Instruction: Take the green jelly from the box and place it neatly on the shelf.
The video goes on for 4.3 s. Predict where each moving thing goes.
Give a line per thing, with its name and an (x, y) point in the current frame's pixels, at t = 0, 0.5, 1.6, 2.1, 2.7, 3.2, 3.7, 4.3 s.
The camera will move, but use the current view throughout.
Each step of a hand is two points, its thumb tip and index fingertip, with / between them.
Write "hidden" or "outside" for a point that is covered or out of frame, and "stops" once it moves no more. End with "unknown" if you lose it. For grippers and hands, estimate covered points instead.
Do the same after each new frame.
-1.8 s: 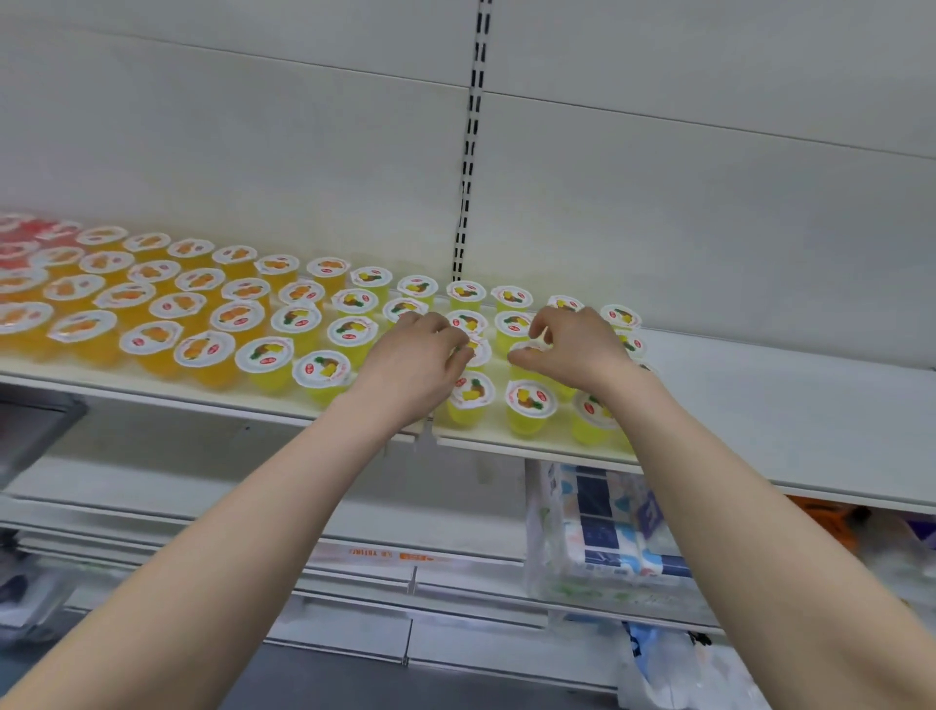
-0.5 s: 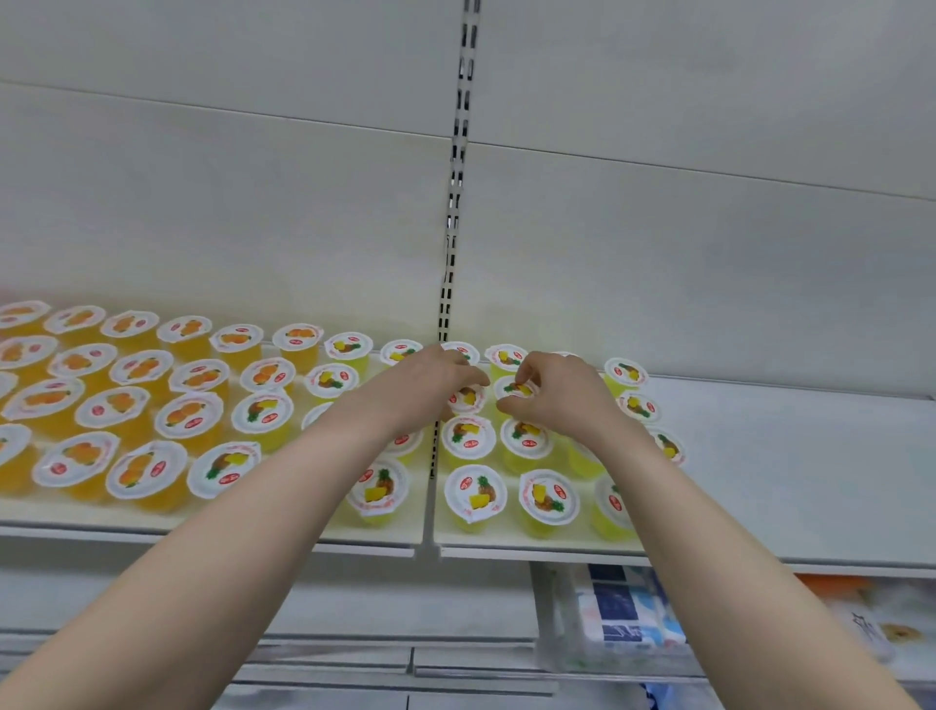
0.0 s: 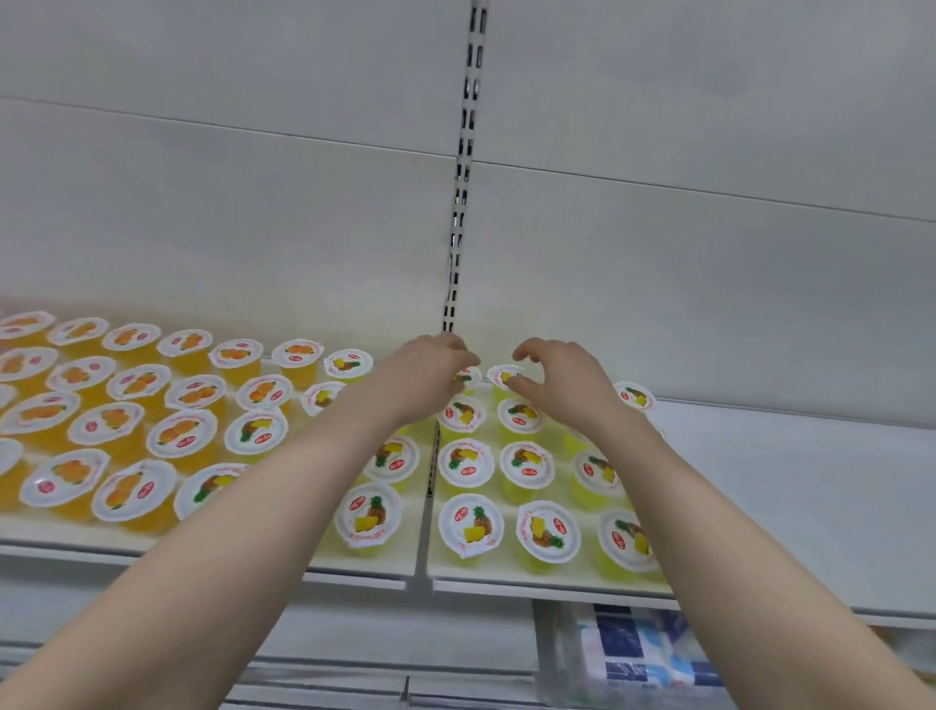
left hand: (459, 375)/(479, 353) (474, 377)/(479, 353) (361, 362)/(372, 342) (341, 410)/(359, 384) (324, 438)/(344, 406) (325, 463)/(349, 428) (282, 577)/(294, 502) (259, 563)/(258, 494)
right hand: (509, 374)/(517, 354) (505, 378)/(514, 365) (377, 369)/(411, 363) (365, 418)/(390, 396) (359, 450)/(382, 418) (360, 455)/(391, 431) (325, 552)/(370, 516) (292, 524)/(338, 482)

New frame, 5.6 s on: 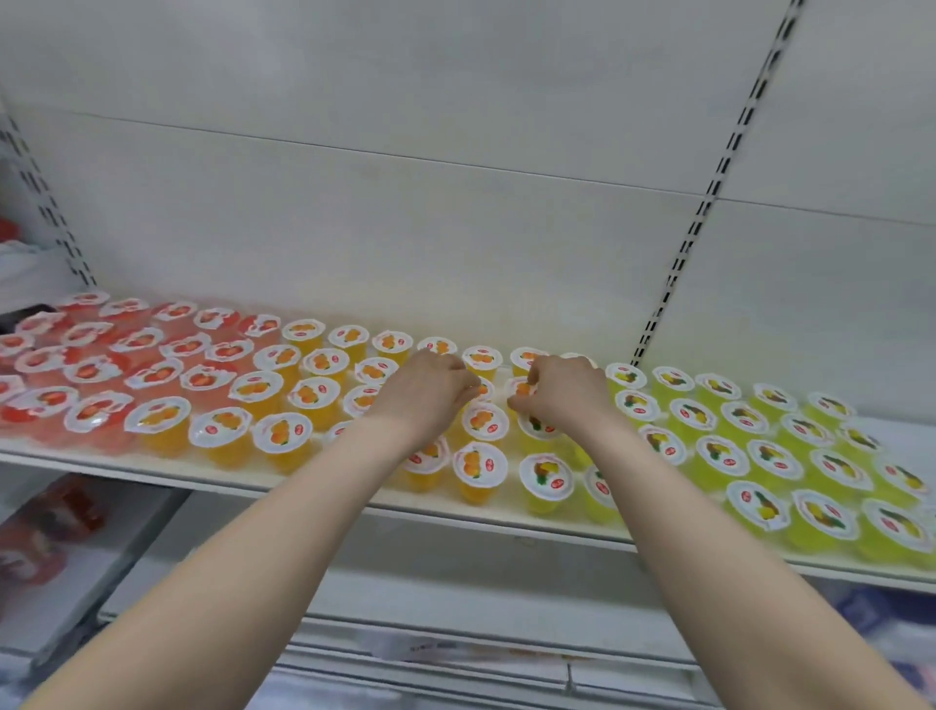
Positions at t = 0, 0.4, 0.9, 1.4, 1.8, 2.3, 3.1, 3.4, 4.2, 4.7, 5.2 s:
left hand: (480, 381)/(481, 376) (470, 389)/(486, 376) (473, 389)/(488, 377) (429, 392)/(436, 378) (413, 404)/(422, 399) (428, 490)/(414, 444) (365, 474)/(359, 398) (346, 478)/(348, 406) (299, 379)/(301, 359) (337, 363)/(329, 348) (267, 362)/(273, 345)
right hand: (516, 396)/(534, 381) (527, 389)/(538, 381) (519, 420)/(539, 401) (468, 410)/(498, 398) (446, 415)/(480, 405) (452, 478)/(479, 448) (394, 407)/(427, 399) (384, 406)/(416, 400) (356, 365)/(383, 355) (360, 362)/(381, 358) (285, 390)/(315, 374)

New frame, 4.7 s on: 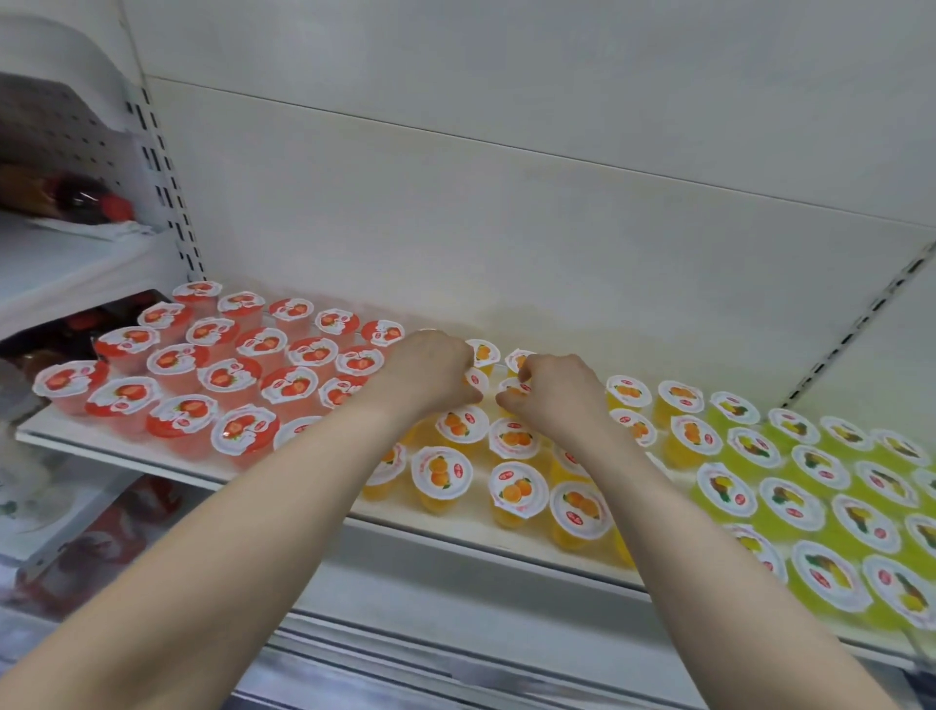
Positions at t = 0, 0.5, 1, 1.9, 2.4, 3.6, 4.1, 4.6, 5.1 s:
left hand: (478, 389)/(463, 368) (416, 386)/(414, 364) (408, 411)/(408, 388) (344, 443)/(350, 404) (295, 391)/(292, 370) (241, 464)/(243, 422) (166, 451)/(155, 383) (121, 425)/(121, 402) (121, 379)/(134, 364)
right hand: (506, 391)/(524, 386) (440, 423)/(462, 402) (426, 420)/(452, 405) (393, 446)/(422, 418) (315, 392)/(349, 380) (291, 464)/(315, 429) (196, 426)/(234, 392) (156, 437)/(192, 403) (206, 355)/(237, 347)

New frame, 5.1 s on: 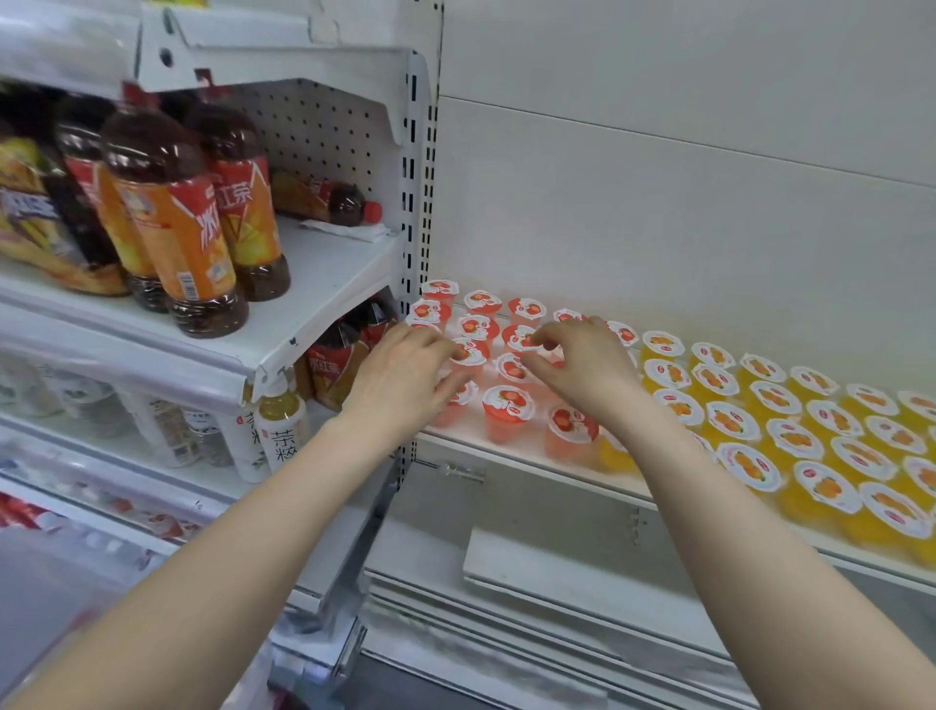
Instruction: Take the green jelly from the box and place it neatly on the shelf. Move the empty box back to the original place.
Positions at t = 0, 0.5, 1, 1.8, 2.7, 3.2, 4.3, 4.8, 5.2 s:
clear plastic box with orange latches: hidden hidden hidden hidden (75, 556) (75, 556) (75, 556) (75, 556) outside
left hand: (470, 369)/(459, 356) (497, 334)/(471, 318) (494, 333)/(478, 311) (417, 296)/(441, 286) (443, 330)/(415, 315) (421, 332)/(404, 323) (345, 437)/(333, 399) outside outside
right hand: (524, 350)/(531, 343) (509, 339)/(527, 329) (507, 331)/(523, 321) (471, 297)/(488, 293) (427, 327)/(418, 308) (459, 325)/(444, 309) (430, 405)/(426, 368) (214, 656)/(199, 599) (121, 623)/(98, 569)

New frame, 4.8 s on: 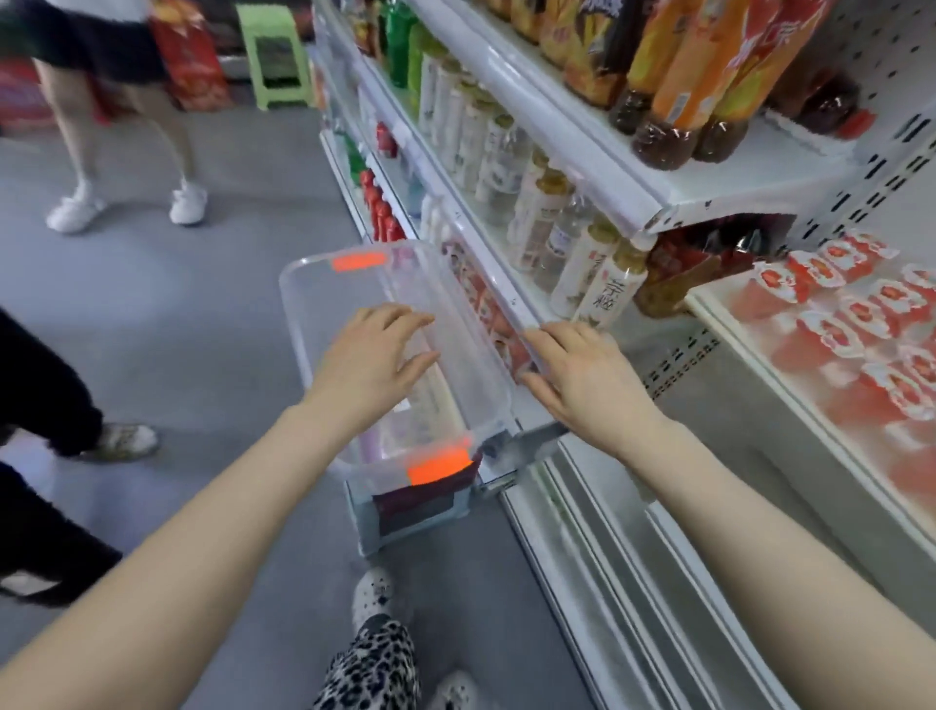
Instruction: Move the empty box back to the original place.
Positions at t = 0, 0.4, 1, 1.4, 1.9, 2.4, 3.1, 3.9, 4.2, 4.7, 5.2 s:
clear plastic box with orange latches: (398, 366) (397, 358) (368, 367) (214, 416) outside outside outside outside outside outside outside
left hand: (429, 357)/(424, 321) (331, 346)/(306, 308) (278, 370)/(261, 339) (86, 452)/(52, 424) outside outside outside outside outside outside outside
right hand: (527, 374)/(531, 338) (457, 329)/(463, 291) (437, 323)/(442, 297) (272, 348)/(273, 324) outside outside outside outside outside outside outside

